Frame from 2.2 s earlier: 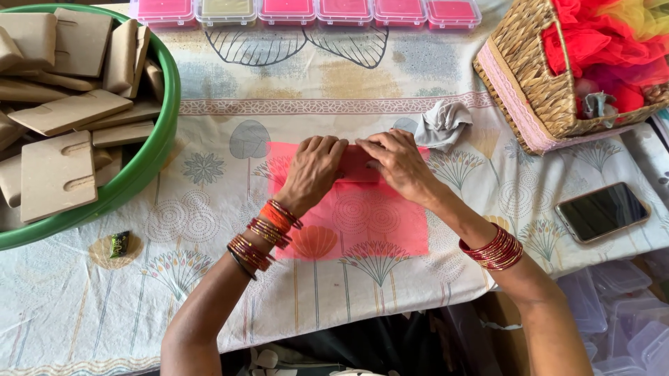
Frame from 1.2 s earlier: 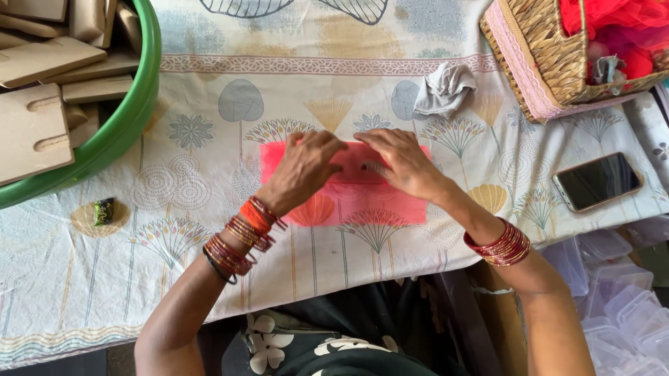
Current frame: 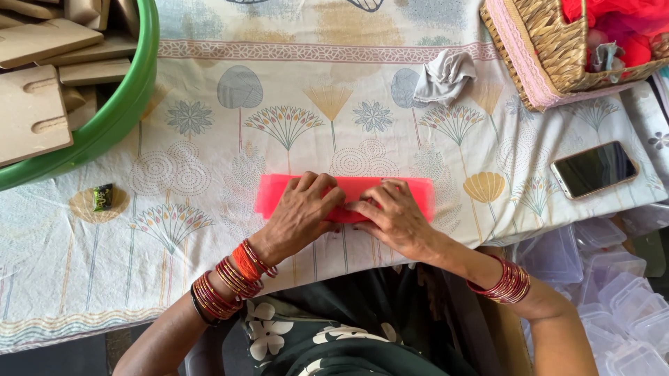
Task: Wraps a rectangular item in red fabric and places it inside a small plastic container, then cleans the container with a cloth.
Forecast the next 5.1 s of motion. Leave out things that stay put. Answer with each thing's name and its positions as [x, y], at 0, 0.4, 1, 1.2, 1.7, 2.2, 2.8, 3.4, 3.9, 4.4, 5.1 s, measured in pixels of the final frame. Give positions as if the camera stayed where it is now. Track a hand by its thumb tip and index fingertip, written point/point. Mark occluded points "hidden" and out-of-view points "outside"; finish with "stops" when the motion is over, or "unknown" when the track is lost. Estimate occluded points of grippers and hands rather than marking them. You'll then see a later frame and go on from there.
block wrapped in red fabric: [349, 196] [355, 199] [358, 223] [357, 225] [358, 171] [358, 170] [351, 171] [355, 173] [357, 186] [352, 185] [350, 173]
left hand: [338, 228]/[339, 197] [341, 210]/[333, 167] [324, 234]/[329, 207] [316, 222]/[324, 214] [326, 178]/[340, 156] [320, 175]/[343, 154] [319, 182]/[333, 155] [334, 171]/[336, 165] [365, 166]/[354, 166] [372, 164]/[369, 162] [336, 155]/[340, 146]
right hand: [360, 227]/[350, 205] [371, 210]/[373, 164] [386, 244]/[379, 208] [395, 227]/[379, 213] [391, 170]/[382, 154] [410, 165]/[382, 161] [361, 173]/[360, 136] [360, 171]/[355, 162] [368, 169]/[371, 147] [361, 176]/[373, 151] [363, 174]/[373, 157]

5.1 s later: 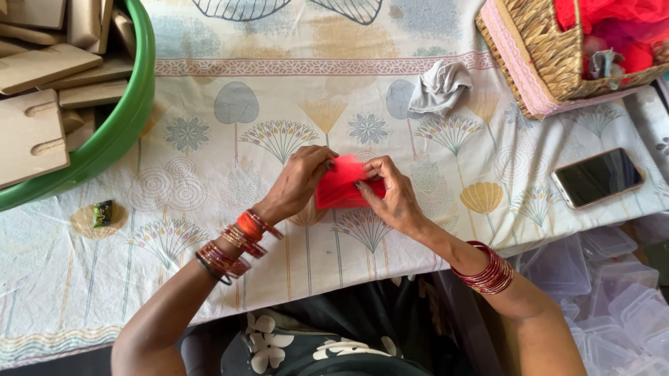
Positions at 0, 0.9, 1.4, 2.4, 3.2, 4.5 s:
block wrapped in red fabric: [345, 185] [349, 185] [363, 181] [362, 187] [364, 188] [307, 144]
left hand: [331, 168]/[335, 158] [346, 168]/[345, 152] [365, 196]/[357, 153] [369, 211]/[358, 159] [373, 214]/[358, 163] [276, 116]/[328, 129]
right hand: [359, 185]/[368, 168] [360, 188]/[362, 178] [364, 187]/[366, 181] [633, 239]/[642, 236] [591, 215]/[591, 219] outside

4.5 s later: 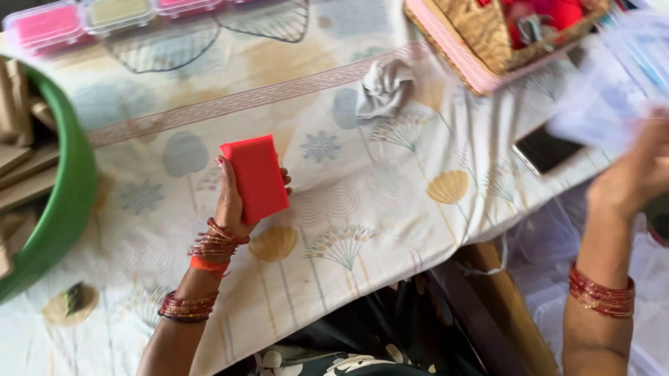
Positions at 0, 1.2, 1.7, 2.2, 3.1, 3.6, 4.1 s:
block wrapped in red fabric: [255, 178] [161, 202] [167, 195] [171, 196] [205, 204] [205, 202] [294, 199]
clear plastic lidded container: [612, 89] [267, 178] [285, 176] [293, 176] [282, 178] [283, 175] [294, 184]
left hand: [218, 160]/[272, 159] [135, 197]/[157, 171] [151, 191]/[167, 176] [159, 193]/[165, 176] [218, 219]/[204, 191] [218, 216]/[208, 196] [286, 205]/[290, 184]
right hand: [657, 118]/[651, 114] [244, 231]/[226, 187] [321, 198]/[317, 218] [314, 219]/[305, 205] [319, 178]/[306, 174] [315, 179]/[308, 181] [315, 133]/[317, 131]

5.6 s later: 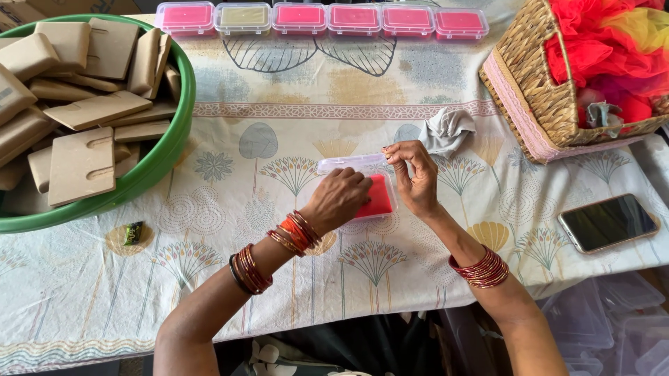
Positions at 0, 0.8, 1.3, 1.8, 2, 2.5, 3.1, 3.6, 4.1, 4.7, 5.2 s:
block wrapped in red fabric: [370, 197] [349, 197] [349, 197] [348, 190] [353, 184] [353, 177] [351, 175] [352, 171] [298, 83] [215, 3] [210, 11]
clear plastic lidded container: [364, 192] [352, 196] [348, 198] [348, 191] [353, 185] [354, 177] [352, 175] [352, 171] [298, 83] [216, 4] [211, 11]
left hand: [367, 202]/[362, 187] [323, 240]/[320, 240] [296, 195]/[298, 194] [285, 180]/[291, 189] [287, 180]/[295, 189] [287, 181]/[295, 190] [293, 185]/[300, 192] [296, 187]/[304, 195] [302, 190]/[308, 201] stops
right hand: [390, 158]/[391, 160] [373, 188]/[366, 185] [349, 240]/[353, 205] [342, 223]/[340, 205] [345, 218]/[341, 204] [358, 214]/[349, 184] [369, 205]/[350, 188] [368, 201]/[365, 187] [314, 101]/[312, 91] [224, 20]/[224, 11] [232, 24]/[216, 16]

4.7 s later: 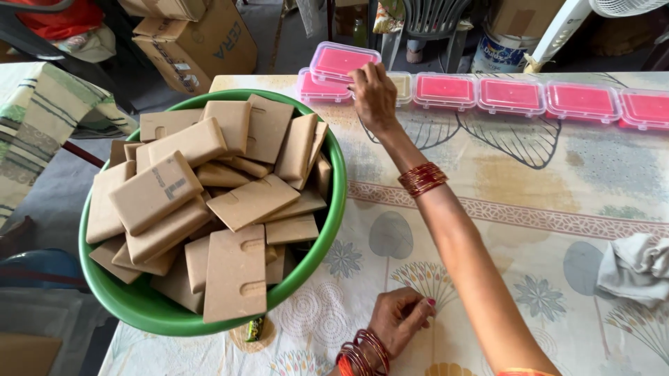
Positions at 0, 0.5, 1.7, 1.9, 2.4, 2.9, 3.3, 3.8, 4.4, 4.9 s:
block wrapped in red fabric: [344, 63] [334, 67] [330, 64] [329, 62] [321, 58] [325, 73] stops
clear plastic lidded container: [345, 64] [335, 68] [331, 65] [330, 63] [321, 59] [325, 75] stops
brown notched board: [235, 273] [235, 273] [235, 273] [235, 273] [235, 273] [235, 273] [214, 255] [207, 242] [544, 219] [582, 272]
brown notched board: [253, 202] [253, 202] [253, 202] [253, 202] [253, 202] [253, 202] [234, 221] [226, 228] [508, 348] outside
left hand: [428, 302]/[429, 312] [432, 298]/[431, 311] [432, 298]/[431, 309] [431, 297]/[430, 309] [435, 289]/[433, 300] [449, 298]/[444, 307] [455, 306]/[449, 313] [457, 300]/[453, 299] [430, 291]/[429, 296] [549, 291]/[526, 258]
right hand: [350, 80]/[353, 71] [354, 81]/[341, 73] [349, 75]/[342, 72] [350, 75]/[342, 70] [343, 78]/[335, 68] [284, 257]/[216, 257] [266, 240]/[236, 214] [260, 213]/[245, 200] [524, 251]/[519, 260] [574, 278]/[545, 275]

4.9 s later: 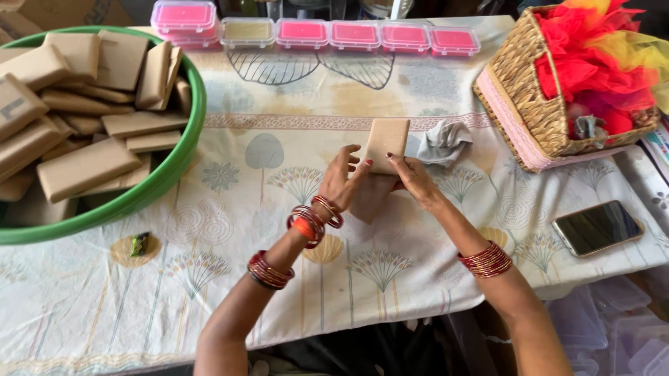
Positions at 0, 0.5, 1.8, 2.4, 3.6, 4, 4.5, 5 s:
brown notched board: [386, 145] [398, 146] [373, 158] [368, 153] hidden [366, 148] stops
brown notched board: [371, 196] [415, 191] stops
crumpled white cloth: [444, 143] [444, 143] [450, 142] [393, 147] [373, 160] [367, 173] [365, 176] [358, 175]
left hand: [368, 162]/[359, 149] [394, 155]/[374, 146] [348, 147]/[385, 144] [348, 145]/[381, 144] [356, 150]/[371, 136] [342, 148]/[376, 153] [343, 144]/[375, 150] [341, 141]/[376, 150]
right hand: [391, 157]/[380, 166] [415, 154]/[405, 162] [422, 158]/[444, 123] [402, 149]/[394, 128] [365, 175]/[364, 142] [345, 200]/[344, 163] [346, 206]/[346, 169] [342, 208]/[343, 169]

